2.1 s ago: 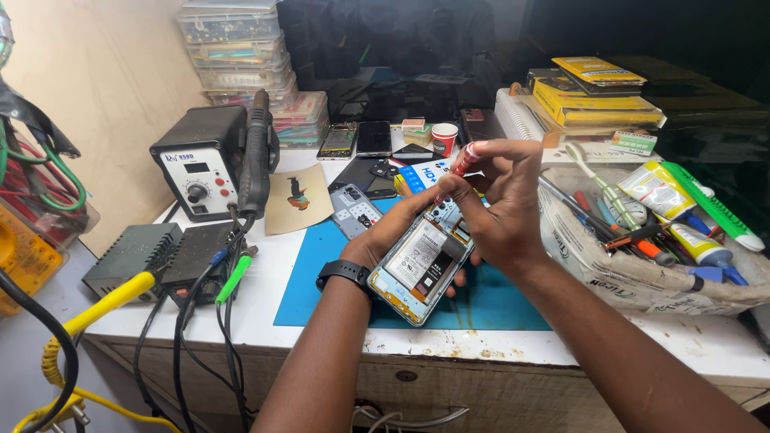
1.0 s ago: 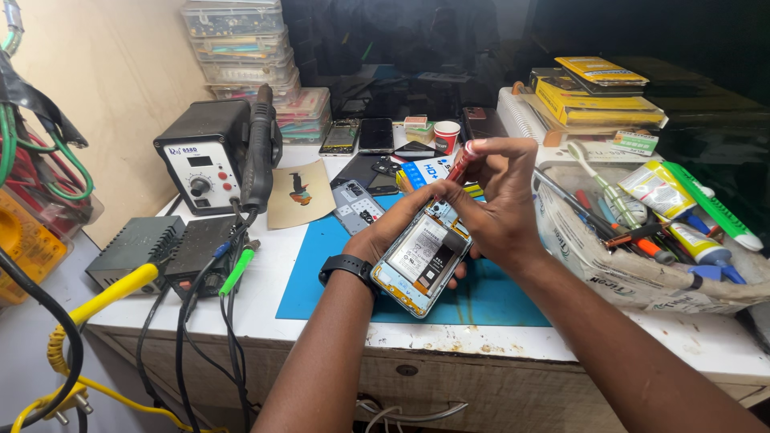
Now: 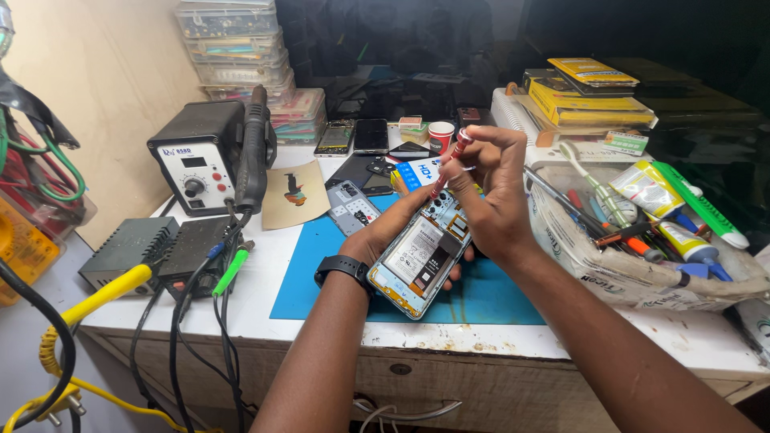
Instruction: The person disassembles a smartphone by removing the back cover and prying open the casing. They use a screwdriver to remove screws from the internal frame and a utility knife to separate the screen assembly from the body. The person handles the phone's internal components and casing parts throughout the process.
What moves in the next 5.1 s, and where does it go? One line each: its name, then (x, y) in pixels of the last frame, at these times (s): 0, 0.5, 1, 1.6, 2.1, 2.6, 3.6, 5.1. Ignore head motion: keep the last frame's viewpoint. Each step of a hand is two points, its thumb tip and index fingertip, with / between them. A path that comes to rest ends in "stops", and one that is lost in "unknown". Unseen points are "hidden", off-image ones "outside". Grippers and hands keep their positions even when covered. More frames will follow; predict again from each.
smartphone body with cracked black screen: (422, 254) (426, 254) (426, 254) (386, 204) (367, 201) (371, 189) (370, 191) (379, 197)
light blue phone inner frame: (422, 254) (426, 254) (426, 254) (386, 204) (369, 200) (378, 189) (385, 192) (395, 201)
red precision screwdriver: (450, 165) (452, 167) (454, 168) (417, 192) (402, 241) (418, 206) (416, 150) (414, 157)
left hand: (434, 180)/(470, 229) (435, 178)/(474, 230) (438, 178)/(475, 228) (341, 153)/(387, 150) (316, 148)/(353, 147) (368, 146)/(346, 153) (395, 180)/(328, 134) (411, 191)/(344, 133)
right hand: (448, 172)/(475, 138) (459, 164)/(476, 136) (465, 161)/(483, 137) (407, 216)/(417, 197) (392, 247)/(383, 216) (410, 209)/(397, 194) (388, 174)/(374, 132) (391, 163)/(381, 131)

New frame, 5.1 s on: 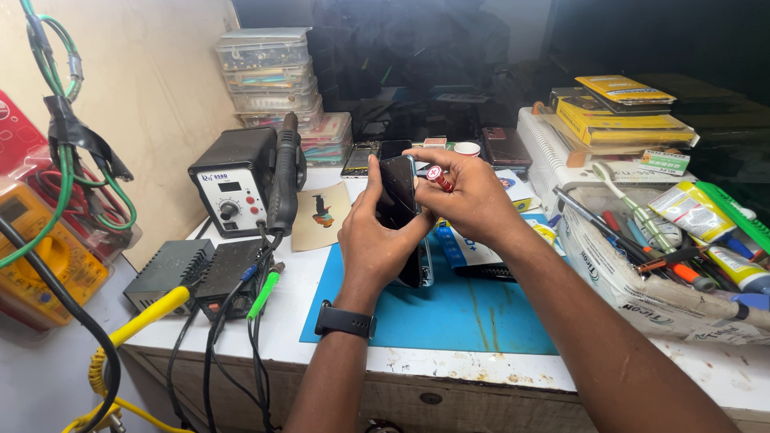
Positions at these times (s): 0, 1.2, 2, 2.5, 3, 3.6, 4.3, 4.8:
smartphone body with cracked black screen: (405, 219) (429, 226) (457, 232) (453, 233) (355, 215) (352, 224) (341, 220) (345, 220)
light blue phone inner frame: (421, 223) (445, 230) hidden hidden (401, 232) (376, 227) (366, 248) (369, 266)
red precision screwdriver: (440, 179) (469, 155) (511, 156) (485, 157) (421, 212) (439, 202) (441, 215) (422, 262)
left hand: (438, 213)/(370, 156) (460, 234)/(410, 152) (480, 254)/(460, 164) (477, 249)/(450, 160) (352, 175)/(322, 175) (330, 183)/(336, 179) (325, 193)/(315, 180) (312, 195)/(342, 183)
right hand: (418, 186)/(407, 153) (455, 168)/(454, 198) (488, 180)/(516, 195) (466, 173)/(487, 197) (389, 242)/(388, 231) (410, 233)/(409, 228) (420, 243)/(421, 241) (422, 207)/(420, 212)

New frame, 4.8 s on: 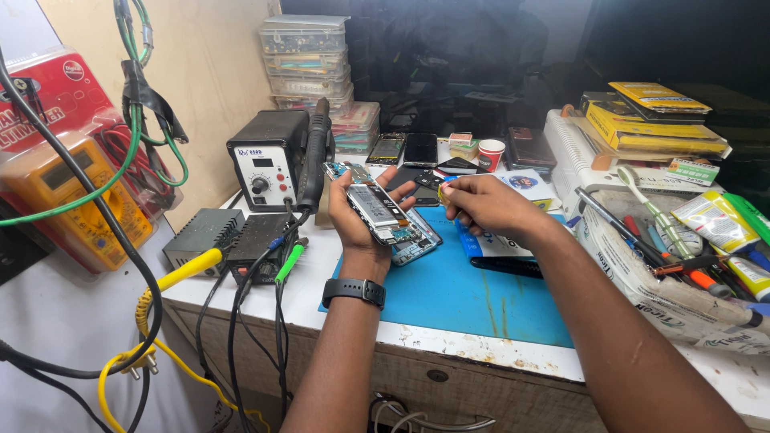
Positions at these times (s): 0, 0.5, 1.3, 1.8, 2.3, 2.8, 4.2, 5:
smartphone body with cracked black screen: (371, 202) (371, 202) (378, 198) (440, 183) (452, 192) (452, 195) (441, 193) (444, 194)
red precision screwdriver: (441, 247) (419, 291) (452, 258) stops
left hand: (343, 176)/(370, 168) (339, 177)/(373, 167) (350, 173)/(393, 158) (408, 137)/(451, 129) (425, 136)/(481, 155) (429, 140)/(477, 159) (413, 138)/(469, 160) (426, 137)/(473, 164)
right hand: (445, 196)/(442, 202) (411, 243)/(436, 241) (445, 263)/(467, 270) (496, 145)/(500, 146) (459, 167)/(467, 162) (452, 176)/(456, 172) (465, 169)/(471, 167) (461, 176)/(469, 176)

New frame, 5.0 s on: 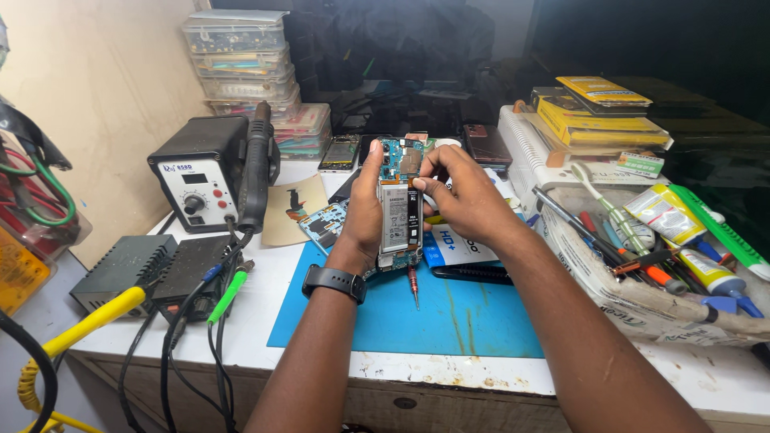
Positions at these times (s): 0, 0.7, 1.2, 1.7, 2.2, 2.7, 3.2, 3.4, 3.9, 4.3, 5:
smartphone body with cracked black screen: (398, 204) (354, 197) (342, 195) (341, 196) (344, 194) (360, 190) (380, 191) (389, 198) (363, 198) (366, 197) (380, 197)
left hand: (373, 142)/(427, 170) (299, 168)/(351, 158) (295, 159)/(340, 162) (298, 158)/(342, 164) (295, 164)/(342, 159) (310, 155)/(367, 147) (332, 161)/(369, 160) (358, 151)/(369, 171) (347, 162)/(371, 151) (344, 166)/(385, 133) (349, 150)/(379, 160)
right hand: (415, 183)/(424, 183) (399, 189)/(403, 184) (373, 235)/(375, 228) (371, 236)/(372, 227) (373, 223)/(380, 209) (378, 218)/(407, 188) (402, 181)/(389, 193) (403, 185)/(393, 195) (397, 175)/(393, 186) (391, 189)/(381, 199) (399, 194)/(397, 195)

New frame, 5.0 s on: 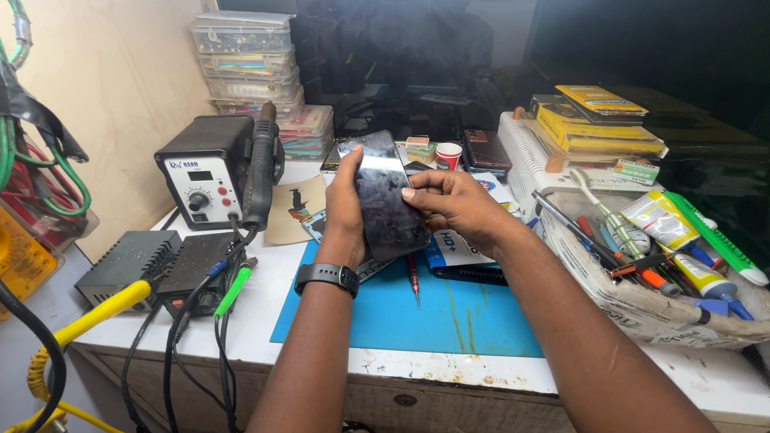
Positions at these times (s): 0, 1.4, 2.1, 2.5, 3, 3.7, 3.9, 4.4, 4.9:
smartphone body with cracked black screen: (384, 196) (369, 208) (365, 209) (364, 209) (366, 210) (368, 208) (376, 209) (413, 224) (417, 228)
black utility knife with white end: (478, 275) (478, 275) (490, 275) (412, 296) (424, 291) (459, 228) (460, 162) (463, 149) (484, 143)
left hand: (355, 149)/(384, 160) (369, 161)/(331, 160) (363, 163)/(325, 164) (359, 163)/(321, 165) (362, 165)/(323, 164) (367, 163)/(326, 163) (379, 163)/(336, 159) (439, 187)/(394, 156) (447, 192)/(404, 158)
right hand: (403, 193)/(400, 195) (535, 290)/(530, 273) (501, 276)/(509, 256) (416, 304)/(432, 294) (437, 304)/(459, 295) (474, 240)/(484, 229) (477, 196)/(474, 182) (470, 175)/(460, 171) (481, 175)/(470, 168)

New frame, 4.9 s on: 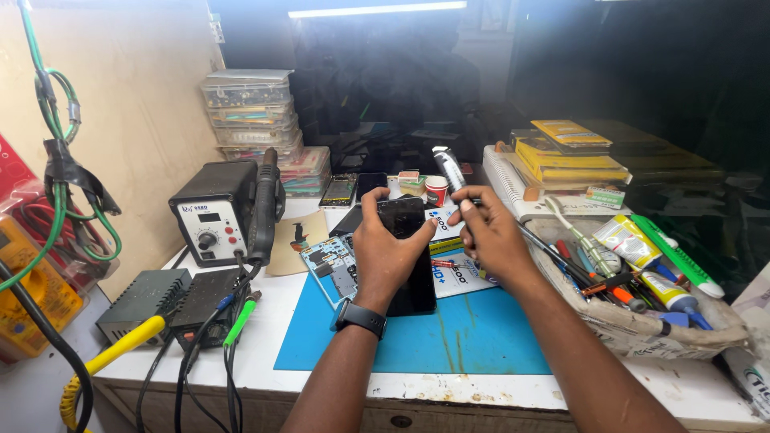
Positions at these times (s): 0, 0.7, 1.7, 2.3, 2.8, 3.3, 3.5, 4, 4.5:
smartphone body with cracked black screen: (407, 255) (413, 251) (412, 249) (417, 249) (418, 250) (429, 249) stops
black utility knife with white end: (455, 180) (509, 169) (498, 177) (497, 178) (498, 179) (515, 174) (522, 172) stops
left hand: (432, 222)/(392, 193) (444, 224)/(400, 185) (445, 222)/(404, 188) (448, 223)/(408, 187) (448, 224)/(408, 186) (458, 231)/(421, 187) (464, 234)/(427, 183) stops
right hand: (462, 204)/(453, 198) (518, 167)/(503, 154) (514, 169)/(503, 163) (515, 170)/(500, 166) (513, 171)/(501, 166) (536, 163)/(520, 160) (546, 160)/(525, 158) stops

